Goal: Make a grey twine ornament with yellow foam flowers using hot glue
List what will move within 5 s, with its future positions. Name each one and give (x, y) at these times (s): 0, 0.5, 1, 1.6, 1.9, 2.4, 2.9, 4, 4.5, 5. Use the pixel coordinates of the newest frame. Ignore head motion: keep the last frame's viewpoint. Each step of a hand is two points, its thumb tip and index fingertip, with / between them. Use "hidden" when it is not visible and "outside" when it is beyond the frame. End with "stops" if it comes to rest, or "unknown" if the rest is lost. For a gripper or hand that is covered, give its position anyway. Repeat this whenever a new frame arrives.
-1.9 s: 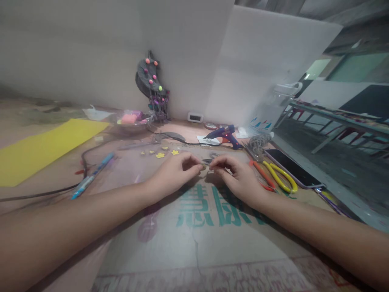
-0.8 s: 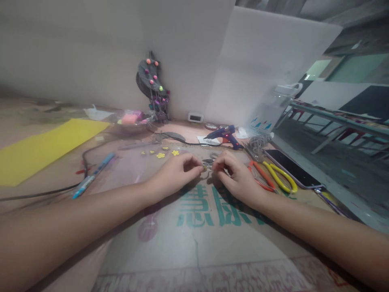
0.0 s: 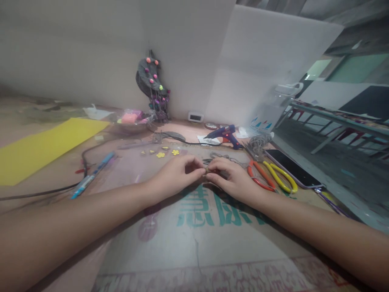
left hand: (204, 171)/(205, 174) (205, 172)/(206, 176) (203, 163)/(199, 178) (202, 162)/(200, 174) (201, 164)/(200, 171) (198, 160)/(195, 177) (206, 169)/(207, 171) (207, 170)/(205, 178) stops

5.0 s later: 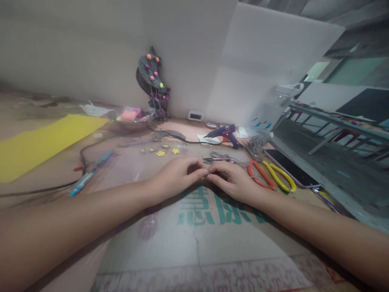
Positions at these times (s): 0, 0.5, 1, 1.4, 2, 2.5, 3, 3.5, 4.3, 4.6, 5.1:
small yellow foam piece with grey twine: (206, 173) (207, 171) (207, 167) (208, 166) (207, 166) (206, 166) (201, 158) (202, 159) (203, 160) stops
pink thread snips: (209, 160) (209, 160) (209, 160) (209, 160) (209, 160) (209, 160) (209, 160) (209, 160) (209, 160) (209, 160) (220, 162)
left hand: (207, 171)/(205, 177) (206, 170)/(204, 177) (207, 172)/(204, 177) (208, 170)/(204, 177) (205, 169)/(201, 177) (204, 166)/(201, 172) (200, 158)/(196, 164) (202, 159)/(198, 166) (202, 160)/(199, 165) (203, 161)/(199, 167) (203, 163)/(201, 169)
right hand: (208, 175)/(208, 180) (209, 171)/(208, 175) (210, 170)/(209, 174) (211, 169)/(210, 173) (210, 169)/(209, 173) (210, 172)/(207, 170) (241, 140)/(238, 130) (231, 156)/(222, 146) (247, 188)/(242, 193) (240, 156)/(228, 153) (226, 162)/(223, 165)

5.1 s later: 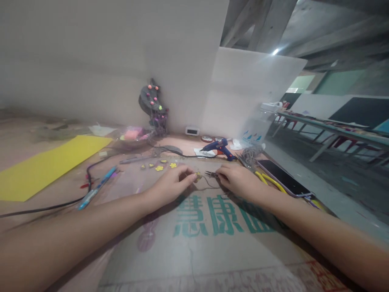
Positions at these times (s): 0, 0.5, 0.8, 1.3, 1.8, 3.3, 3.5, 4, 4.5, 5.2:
small yellow foam piece with grey twine: (199, 175) (198, 176) (198, 178) (201, 184) (201, 179) (199, 180) (199, 179) (200, 177) (201, 179) (203, 183)
pink thread snips: (213, 174) (221, 165) (213, 168) (205, 173) stops
left hand: (197, 176)/(195, 182) (197, 180)/(195, 181) (195, 183)/(195, 182) (198, 186)/(198, 188) (198, 181)/(196, 184) (197, 181)/(198, 181) (197, 181)/(198, 181) (197, 176)/(196, 181) (197, 178)/(197, 181) (200, 183)/(200, 189)
right hand: (219, 174)/(217, 177) (225, 165)/(219, 167) (216, 171)/(209, 162) (206, 186)/(205, 187) (221, 160)/(224, 163) (225, 159)/(226, 148) (229, 155)/(230, 147) (212, 177)/(211, 173) (207, 178)/(206, 179) (207, 183)/(205, 186)

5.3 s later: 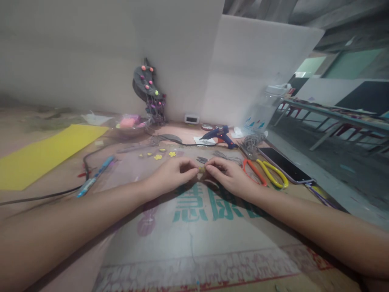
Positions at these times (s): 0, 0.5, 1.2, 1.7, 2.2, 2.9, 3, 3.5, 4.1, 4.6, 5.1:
small yellow foam piece with grey twine: (202, 170) (201, 171) (202, 171) (205, 178) (203, 178) (202, 173) (203, 173) (199, 165) (194, 160) (192, 155) (192, 155)
blue hot glue gun: (218, 133) (218, 133) (218, 133) (218, 133) (218, 133) (222, 141) (222, 138) (230, 144) (228, 157) (224, 160) (222, 162)
left hand: (198, 171)/(198, 177) (195, 170)/(195, 176) (198, 171)/(199, 176) (204, 180)/(202, 183) (199, 181)/(194, 183) (201, 175)/(198, 179) (201, 175)/(198, 179) (196, 166)/(195, 169) (193, 161)/(192, 165) (190, 156)/(188, 161) (190, 156)/(189, 161)
right hand: (207, 169)/(204, 173) (216, 160)/(207, 162) (205, 171)/(203, 176) (204, 169)/(203, 171) (211, 158)/(210, 155) (227, 148)/(225, 138) (229, 146)/(226, 138) (220, 149)/(219, 153) (216, 162)/(214, 163) (214, 168)/(219, 167) (213, 168)/(218, 169)

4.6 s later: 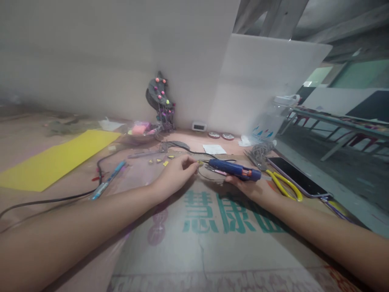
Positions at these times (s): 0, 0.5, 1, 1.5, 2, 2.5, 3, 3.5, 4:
blue hot glue gun: (234, 170) (232, 171) (232, 171) (232, 171) (232, 171) (231, 171) (230, 172) (230, 169) (243, 143)
right hand: (224, 177)/(228, 176) (223, 177)/(228, 179) (223, 177)/(228, 178) (223, 177)/(229, 179) (223, 177)/(230, 179) (223, 177)/(229, 179) (222, 177)/(228, 179) (222, 174)/(223, 172) (238, 149)/(238, 149)

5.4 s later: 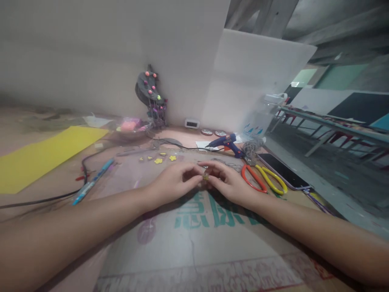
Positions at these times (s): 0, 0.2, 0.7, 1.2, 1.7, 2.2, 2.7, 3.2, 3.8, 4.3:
left hand: (201, 177)/(204, 182) (201, 175)/(203, 180) (199, 173)/(198, 177) (195, 172)/(195, 176) (197, 172)/(196, 177) (200, 173)/(199, 179) (198, 173)/(196, 179) (198, 172)/(196, 177) (201, 173)/(199, 178) (201, 173)/(199, 180)
right hand: (208, 178)/(198, 166) (207, 177)/(199, 165) (206, 174)/(200, 168) (213, 170)/(206, 165) (205, 173)/(202, 173) (205, 174)/(204, 178) (206, 173)/(200, 172) (206, 171)/(202, 173) (204, 174)/(205, 177) (204, 175)/(204, 179)

